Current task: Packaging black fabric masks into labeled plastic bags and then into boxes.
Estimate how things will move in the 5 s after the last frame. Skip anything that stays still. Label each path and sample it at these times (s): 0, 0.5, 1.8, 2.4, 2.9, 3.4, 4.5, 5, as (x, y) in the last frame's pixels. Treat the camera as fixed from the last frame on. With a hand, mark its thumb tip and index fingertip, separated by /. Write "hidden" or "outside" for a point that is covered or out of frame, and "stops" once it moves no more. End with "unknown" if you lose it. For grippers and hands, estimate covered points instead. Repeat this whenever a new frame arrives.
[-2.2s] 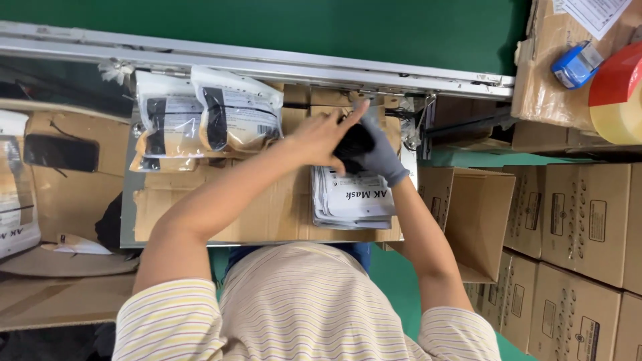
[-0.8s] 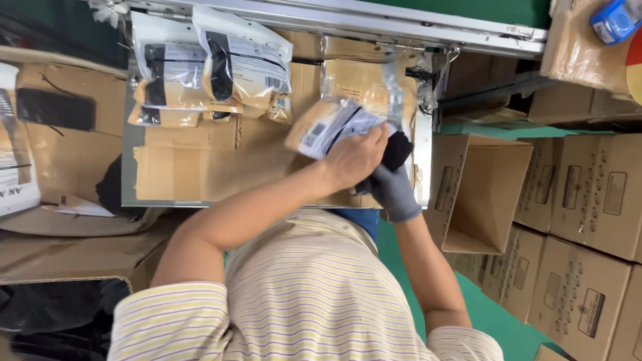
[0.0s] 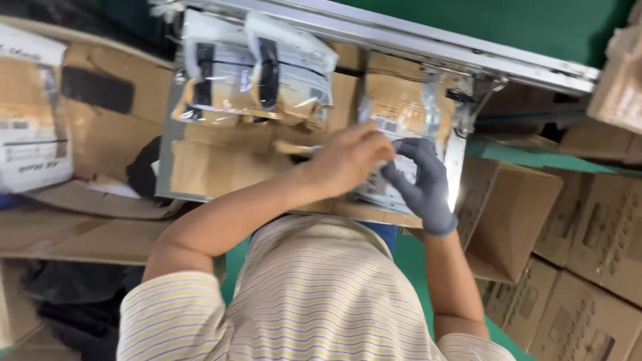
blue self-inking stamp: hidden hidden hidden hidden hidden (436, 262) (638, 65) outside
bunch of filled mask bags: (253, 72) (253, 72) (536, 252) (493, 207) (487, 215) (481, 222) hidden hidden
AK Mask plastic bag: (346, 160) (316, 131) hidden hidden hidden hidden hidden hidden
left hand: (388, 154)/(381, 148) (332, 81)/(326, 78) (556, 236)/(615, 199) (474, 215)/(484, 205) (468, 221)/(487, 212) (449, 262)/(450, 254) (217, 52)/(214, 38) outside
right hand: (386, 174)/(395, 150) (351, 126)/(350, 126) (518, 286)/(519, 273) (546, 219)/(549, 217) (574, 157)/(572, 154) (408, 249)/(416, 246) outside outside

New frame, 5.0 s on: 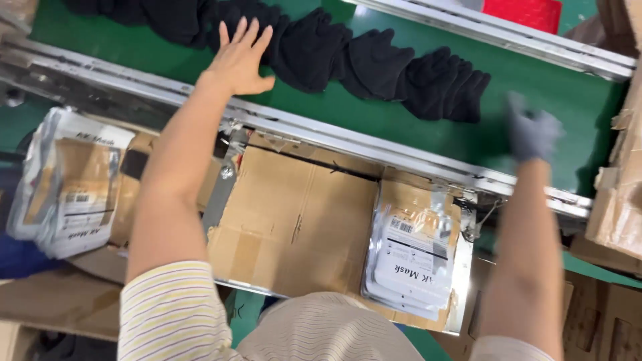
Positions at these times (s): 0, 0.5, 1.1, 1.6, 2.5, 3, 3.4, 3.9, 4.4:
stack of black masks: (411, 75) (424, 69) (459, 127) (447, 223) (440, 238) (470, 275) (439, 280) (406, 285) hidden
AK Mask plastic bag: (411, 244) (411, 244) (411, 244) (411, 244) (409, 242) (406, 247) (400, 225) (368, 272) (361, 263)
left hand: (266, 75)/(262, 26) (356, 84)/(364, 41) (403, 99)/(420, 65) (424, 248)/(441, 168) (404, 274)/(412, 257) (409, 271)/(413, 261) (426, 264)/(435, 248) (416, 296)/(424, 274) (394, 253)/(391, 250)
right hand: (508, 104)/(526, 119) (463, 71)/(472, 60) (468, 134)/(489, 123) (451, 240)/(480, 204) (438, 246)/(451, 217) (466, 284)/(475, 256) (436, 272)/(436, 259) (397, 303)/(395, 276) (400, 265)/(404, 248)

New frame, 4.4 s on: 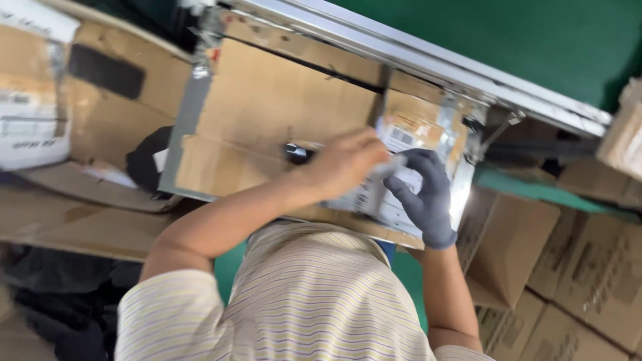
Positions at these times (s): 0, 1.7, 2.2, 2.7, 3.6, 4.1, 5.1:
AK Mask plastic bag: (346, 175) (251, 87) stops
small bunch of black masks: hidden (64, 260) (81, 250) (77, 255) (225, 35) outside outside
left hand: (386, 161)/(383, 157) (92, 261)/(68, 276) (110, 262)/(84, 266) (105, 265)/(79, 271) unknown

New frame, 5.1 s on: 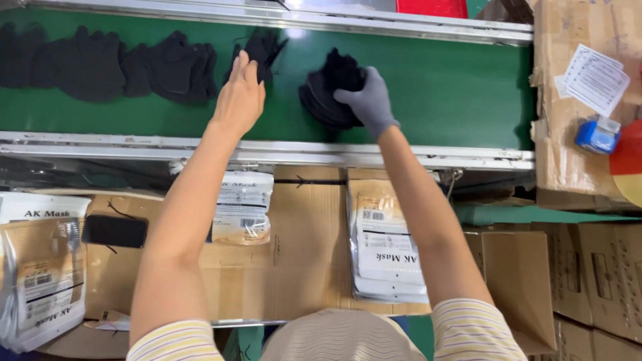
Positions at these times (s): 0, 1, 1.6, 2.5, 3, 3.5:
stack of black masks: (333, 90) (387, 207) (397, 213) (406, 231) hidden hidden
AK Mask plastic bag: (386, 236) (386, 236) (379, 230) (365, 208) (341, 214) (339, 245)
left hand: (266, 90)/(259, 65) (372, 229)/(386, 167) (373, 255)/(382, 234) (411, 227)/(408, 226) (394, 221)/(385, 201) (374, 225)/(368, 221)
right hand: (336, 94)/(352, 79) (386, 223)/(409, 172) (392, 225)/(405, 198) (404, 231)/(402, 217) unknown

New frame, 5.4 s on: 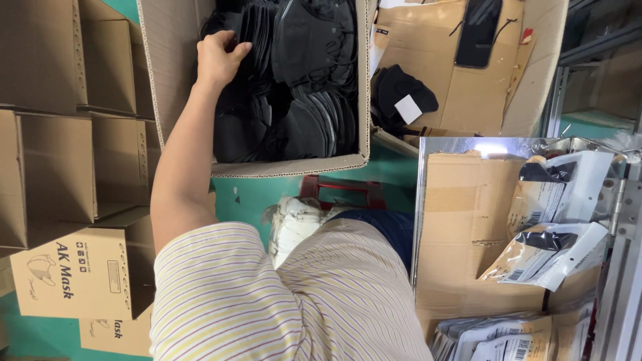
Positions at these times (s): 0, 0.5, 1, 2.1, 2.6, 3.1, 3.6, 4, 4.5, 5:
small bunch of black masks: (233, 40) (242, 11) outside outside hidden hidden hidden hidden hidden hidden
stack of black masks: hidden hidden outside outside outside outside outside (501, 359) outside outside
AK Mask plastic bag: (512, 343) (512, 343) (512, 343) (512, 343) (512, 343) (512, 343) (512, 343) (489, 337) (511, 333) (531, 348)
left hand: (249, 45)/(231, 33) (238, 33)/(231, 25) outside (640, 335)/outside outside (502, 346)/outside outside (451, 336)/(451, 332) (478, 339)/(477, 345) outside

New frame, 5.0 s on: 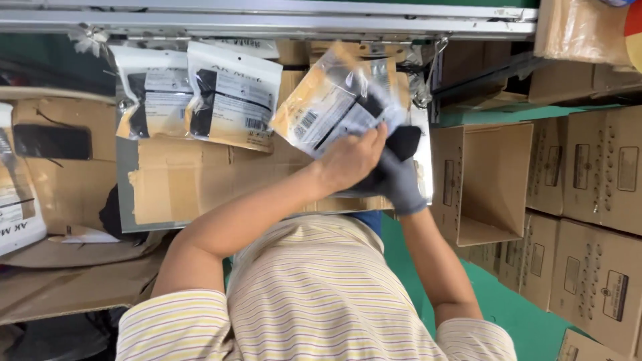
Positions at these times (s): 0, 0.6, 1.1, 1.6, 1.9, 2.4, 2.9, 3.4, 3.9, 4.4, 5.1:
AK Mask plastic bag: (336, 108) (299, 190) (252, 147) (152, 87) (145, 86) stops
stack of black masks: hidden hidden hidden outside outside outside outside outside outside (368, 89) (360, 97)
left hand: (370, 150)/(381, 124) (358, 198)/(352, 195) (294, 121)/(286, 121) (191, 96)/(155, 52) (55, 6)/outside outside outside outside outside (360, 125)/(365, 23) (346, 115)/(368, 29)
right hand: (380, 152)/(372, 140) (306, 224)/(302, 211) (296, 130)/(293, 120) (256, 133)/(231, 111) (378, 19)/outside outside outside outside outside (358, 113)/(396, 35) (352, 120)/(351, 89)

